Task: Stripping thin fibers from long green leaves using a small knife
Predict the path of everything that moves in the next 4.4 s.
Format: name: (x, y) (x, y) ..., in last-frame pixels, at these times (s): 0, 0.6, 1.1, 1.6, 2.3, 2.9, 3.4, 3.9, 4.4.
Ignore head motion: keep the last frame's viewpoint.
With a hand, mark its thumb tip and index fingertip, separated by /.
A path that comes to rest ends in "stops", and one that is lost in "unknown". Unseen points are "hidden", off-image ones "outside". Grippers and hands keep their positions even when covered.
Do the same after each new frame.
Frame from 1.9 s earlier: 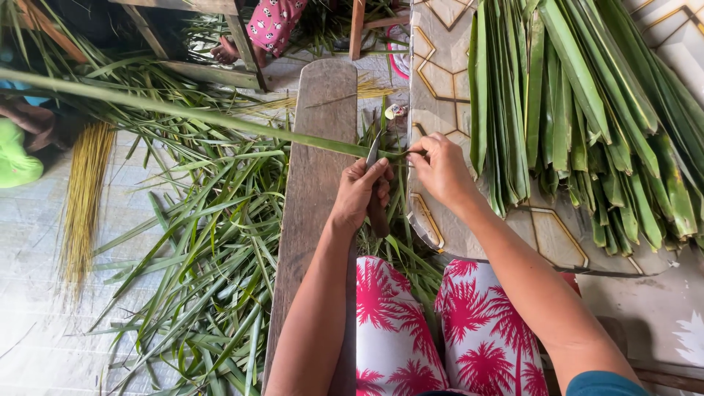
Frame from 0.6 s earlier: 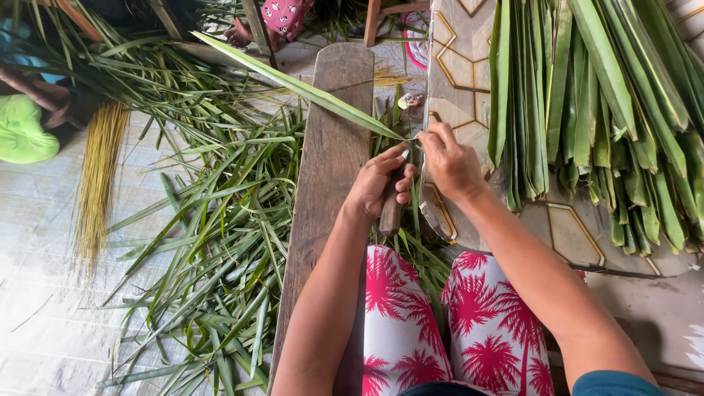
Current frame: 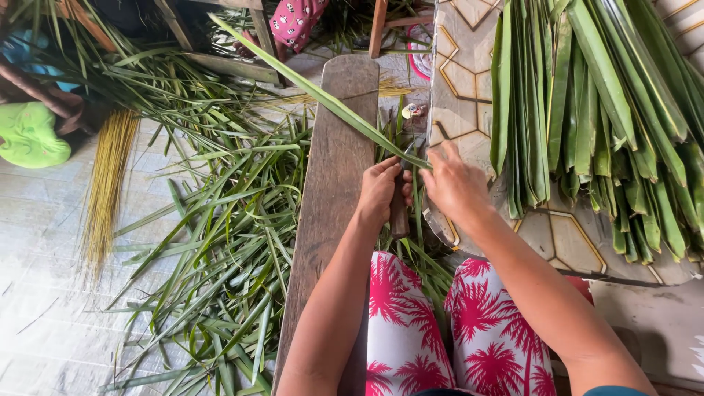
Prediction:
small wooden-handled knife: (401, 191) (400, 189) (392, 186) (396, 194) (396, 197) (392, 191) (369, 185) (346, 178) (328, 179)
long green palm leaf and its thin midrib: (328, 100) (308, 102) (338, 108) (328, 102) (319, 98) (335, 92) (341, 121) (353, 149) (385, 174)
left hand: (397, 163)/(400, 156) (399, 162)/(402, 154) (389, 156)/(394, 151) (394, 161)/(398, 154) (399, 164)/(404, 156) (396, 160)/(398, 152) (364, 151)/(366, 143) (337, 147)/(340, 138) (314, 145)/(314, 134)
right hand: (423, 170)/(429, 154) (417, 164)/(420, 161) (458, 206)/(458, 202) (442, 187)/(448, 171) (412, 169)/(413, 158) (424, 174)/(424, 172) (447, 208)/(449, 206) (482, 242)/(478, 233) (558, 272)/(551, 258)

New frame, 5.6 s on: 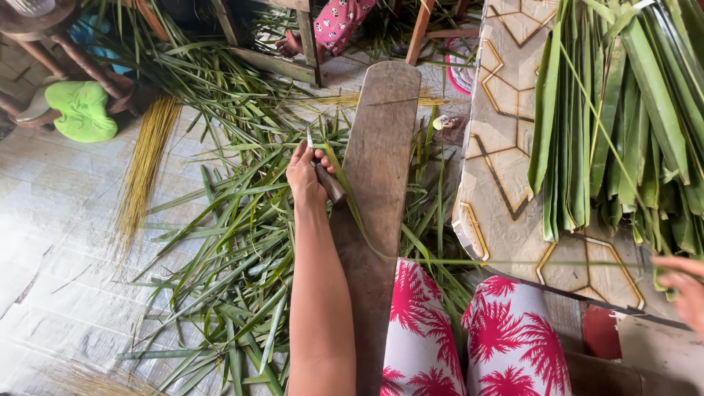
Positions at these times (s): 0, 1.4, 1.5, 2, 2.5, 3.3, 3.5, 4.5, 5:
small wooden-handled knife: (322, 172) (382, 178) (391, 179) (382, 168) (419, 186) (418, 189) (411, 184) (384, 180) (384, 180)
long green palm leaf and its thin midrib: (605, 137) (427, 136) (400, 97) (370, 125) (385, 103) (396, 106) (383, 105) (411, 153) (417, 159)
left hand: (307, 145)/(301, 140) (387, 147)/(393, 131) (396, 150)/(403, 134) (378, 140)/(382, 133) (427, 165)/(432, 156) (430, 167)/(436, 157) (418, 161)/(423, 152) (388, 152)/(396, 142) (388, 153)/(396, 142)
right hand: (673, 283)/(655, 252) (437, 174)/(437, 156) (439, 188)/(436, 165) (466, 203)/(460, 195) (448, 168)/(443, 165) (451, 169)/(449, 168) (454, 178)/(449, 177) (514, 245)/(510, 239) (546, 276)/(544, 263)

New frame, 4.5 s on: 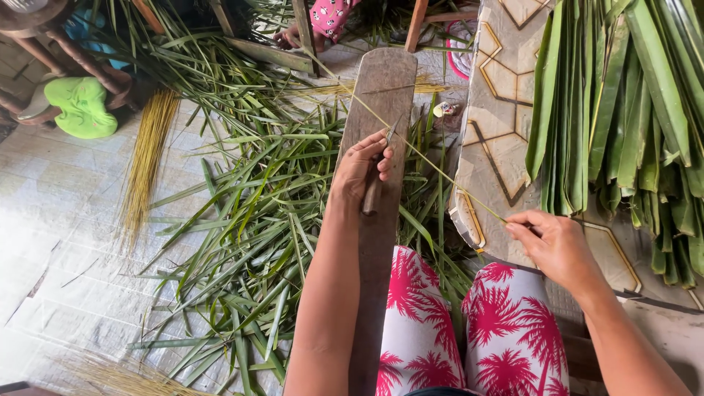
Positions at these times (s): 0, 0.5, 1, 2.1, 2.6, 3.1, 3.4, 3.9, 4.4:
small wooden-handled knife: (378, 169) (379, 169) (392, 176) (404, 177) (411, 176) (408, 175) (409, 172) (402, 169) (464, 203)
long green palm leaf and its thin midrib: (405, 141) (412, 147) (422, 154) (417, 127) (461, 165) (511, 200) (513, 198) (547, 191) (480, 133)
left hand: (381, 141)/(390, 130) (382, 142)/(390, 130) (400, 148)/(406, 138) (413, 148)/(419, 139) (420, 148)/(425, 137) (415, 145)/(419, 131) (420, 142)/(425, 130) (421, 143)/(416, 128) (483, 177)/(490, 166)
right hand: (511, 232)/(507, 225) (544, 262)/(542, 248) (490, 204)/(487, 197) (468, 180)/(463, 178) (528, 230)/(525, 228) (611, 279)/(603, 274) (615, 289)/(606, 281) (599, 257)/(590, 247) (523, 195)/(517, 193)

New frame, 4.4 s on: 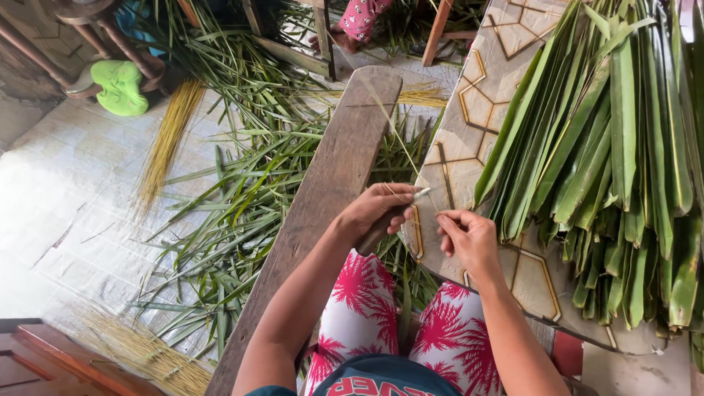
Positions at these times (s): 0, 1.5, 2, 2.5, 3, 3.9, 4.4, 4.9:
small wooden-handled knife: (388, 218) (394, 235) (383, 230) (373, 217) (382, 229) (357, 209) (387, 235) (365, 215)
long green palm leaf and its thin midrib: (409, 157) (406, 147) (394, 144) (385, 146) (398, 159) (381, 165) (388, 144) (382, 166)
left hand: (408, 197)/(417, 188) (412, 215)/(423, 205) (401, 204)/(411, 194) (389, 188)/(397, 178) (400, 203)/(410, 193) (369, 177)/(379, 167) (405, 213)/(416, 202) (378, 186)/(386, 174)
right hand: (440, 218)/(437, 216) (439, 212)/(433, 214) (433, 219)/(425, 222) (432, 232)/(425, 234) (437, 226)/(430, 229) (441, 264)/(433, 261) (431, 215)/(427, 219) (429, 232)/(424, 237)

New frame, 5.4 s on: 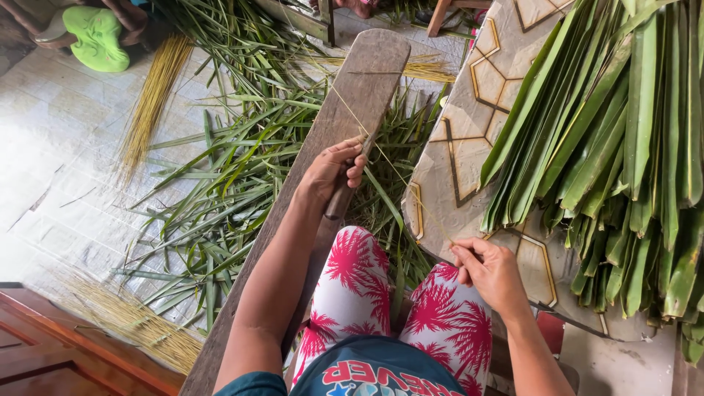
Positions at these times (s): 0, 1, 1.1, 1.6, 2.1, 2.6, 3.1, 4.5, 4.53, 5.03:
small wooden-handled knife: (348, 179) (391, 201) (387, 199) (370, 189) (361, 180) (358, 173) (418, 217) (385, 191) (380, 189) (366, 179)
long green palm leaf and its thin midrib: (387, 163) (403, 152) (402, 152) (403, 168) (427, 194) (472, 217) (421, 152) (405, 153) (402, 153) (403, 162)
left hand: (358, 145)/(365, 134) (405, 178)/(412, 169) (398, 172)/(405, 162) (381, 161)/(388, 150) (368, 150)/(376, 138) (362, 143)/(370, 130) (437, 195)/(447, 183) (394, 162)/(400, 151) (393, 161)/(399, 151) (373, 147)/(379, 136)
right hand: (455, 249)/(449, 252) (437, 198)/(434, 202) (440, 203)/(436, 207) (465, 245)/(462, 247) (515, 286)/(512, 277) (594, 310)/(585, 302) (480, 224)/(478, 220) (460, 214)/(460, 219) (459, 216)/(460, 221) (462, 231)/(464, 238)

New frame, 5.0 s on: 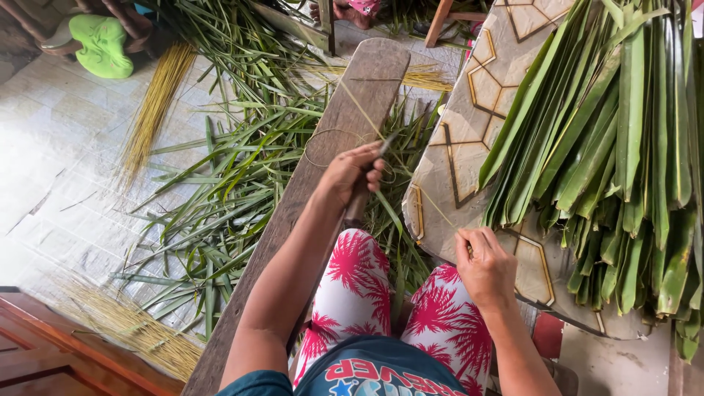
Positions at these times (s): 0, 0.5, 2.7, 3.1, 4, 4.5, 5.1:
small wooden-handled knife: (366, 181) (388, 216) (318, 164) (372, 192) (389, 201) (397, 214) (374, 192)
long green palm leaf and its thin midrib: (403, 165) (416, 152) hidden (622, 254) (439, 193) (421, 164) (409, 178)
left hand: (373, 150)/(379, 140) (409, 185)/(416, 176) (318, 132)/(320, 124) (383, 162)/(394, 153) (401, 173)/(401, 175) (414, 187)/(424, 178) (386, 164)/(393, 154)
right hand: (461, 232)/(463, 238) (458, 218)/(461, 219) unknown

